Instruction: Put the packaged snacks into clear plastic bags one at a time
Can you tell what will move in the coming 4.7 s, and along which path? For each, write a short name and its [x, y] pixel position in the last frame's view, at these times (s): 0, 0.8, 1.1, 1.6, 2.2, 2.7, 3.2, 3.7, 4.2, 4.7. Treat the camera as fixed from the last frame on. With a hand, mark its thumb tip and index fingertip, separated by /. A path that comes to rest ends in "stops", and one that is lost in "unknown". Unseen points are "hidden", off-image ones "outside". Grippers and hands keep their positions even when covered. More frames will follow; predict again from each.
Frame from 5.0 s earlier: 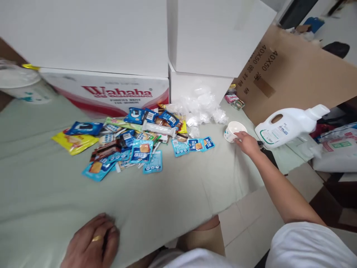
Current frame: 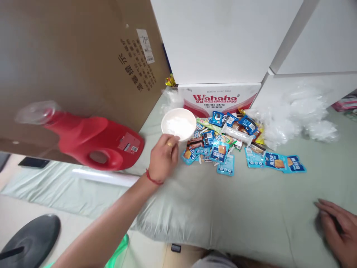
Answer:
white paper cup: [178, 125] [223, 216] [217, 208] [216, 197] [216, 192] [219, 185] [225, 191] [260, 219] outside [348, 106]
crumpled clear plastic wad: [172, 99] [202, 124] [199, 129] [214, 221] [226, 216] [295, 101] hidden hidden hidden hidden
crumpled clear plastic wad: [178, 125] [219, 213] [214, 207] [215, 203] [214, 199] [288, 102] hidden hidden hidden hidden
left hand: [180, 145]/[183, 141] [207, 244]/[223, 243] [201, 233]/[216, 232] [211, 223]/[220, 223] [211, 222]/[224, 220] [211, 208]/[223, 205] [220, 218]/[232, 216] [257, 247]/[273, 257] [215, 218]/[217, 211] [202, 217]/[207, 213]
right hand: [321, 213]/[315, 196] [202, 133]/[201, 119] [207, 126]/[205, 126] [220, 204]/[208, 190] [218, 204]/[213, 191] [284, 101]/[301, 82] [270, 111]/[283, 86] outside/[292, 251] outside outside

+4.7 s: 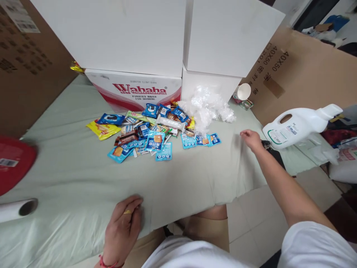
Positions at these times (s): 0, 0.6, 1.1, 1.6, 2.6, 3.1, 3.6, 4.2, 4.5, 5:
clear plastic sheet: hidden [203, 124] [206, 125] [178, 150] [189, 154] [184, 163] [189, 166] [187, 176] [179, 177] [167, 191]
left hand: [136, 209]/[143, 203] [162, 168]/[168, 172] [166, 153]/[169, 154] [151, 142]/[165, 143] [178, 165]/[177, 159] [160, 147]/[166, 153] [157, 149]/[165, 147] [158, 165]/[154, 162] [161, 173]/[158, 164] [120, 222]/[124, 203]
right hand: [241, 131]/[241, 133] [204, 133]/[200, 128] [206, 132]/[207, 129] [183, 148]/[185, 147] [190, 151]/[196, 156] [199, 155]/[205, 156] [208, 165]/[214, 168] [217, 175]/[221, 177] [189, 181]/[192, 168] [189, 161]/[194, 162]

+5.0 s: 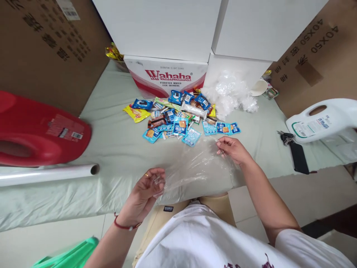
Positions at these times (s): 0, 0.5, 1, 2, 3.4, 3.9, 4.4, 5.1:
clear plastic sheet: [194, 168] [170, 181] [186, 171] [192, 166] [185, 174] stops
yellow Nabati wafer packet: [212, 111] [212, 111] [212, 111] [212, 111] hidden [218, 116] [190, 165] [182, 166]
yellow Nabati wafer packet: [137, 114] [137, 114] [137, 114] [137, 114] [137, 114] [137, 114] [137, 114] [127, 110]
left hand: [166, 185]/[163, 173] [118, 188]/[115, 186] [183, 160]/[184, 151] [177, 157]/[181, 148] [173, 159]/[174, 147] stops
right hand: [215, 145]/[217, 146] [192, 150]/[192, 151] [198, 159]/[194, 147] [184, 217]/[174, 204] unknown

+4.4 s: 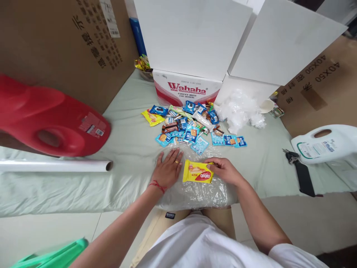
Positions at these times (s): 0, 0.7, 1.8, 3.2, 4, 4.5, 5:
clear plastic sheet: [198, 186] [198, 186] [198, 186] [197, 180] [197, 165] [199, 158] [199, 160]
yellow Nabati wafer packet: [197, 172] [189, 172] hidden hidden hidden hidden hidden
yellow Nabati wafer packet: [152, 118] [145, 114] [190, 169] [197, 173] stops
left hand: [180, 163]/[183, 153] [179, 164]/[183, 155] [180, 163]/[183, 152] [163, 203]/[170, 197] [156, 168]/[152, 161] [190, 176]/[200, 171] [195, 169]/[198, 164]
right hand: [206, 165]/[202, 164] [142, 124]/[147, 119] [195, 180]/[190, 161] [226, 190]/[221, 188] [218, 166]/[218, 170] [197, 148]/[197, 143] [195, 149]/[195, 150]

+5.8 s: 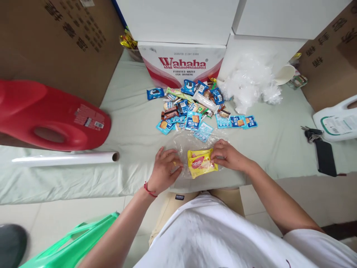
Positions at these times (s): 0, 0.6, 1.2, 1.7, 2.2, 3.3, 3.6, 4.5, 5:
yellow Nabati wafer packet: [202, 155] [203, 167] hidden hidden hidden [200, 162] hidden hidden [199, 162]
yellow Nabati wafer packet: [202, 164] [202, 160] [201, 159] [202, 159] [201, 159] [199, 155] stops
left hand: [183, 168]/[185, 163] [191, 179]/[185, 158] [176, 164]/[172, 160] [172, 167]/[172, 171] [168, 160]/[169, 161] [177, 148]/[170, 151] [177, 145]/[172, 157] [188, 140]/[183, 138] [184, 131]/[178, 130]
right hand: [210, 162]/[211, 161] [211, 155]/[212, 157] [211, 153]/[213, 154] [212, 160]/[211, 162] [214, 156]/[213, 157] [211, 154]/[214, 156] stops

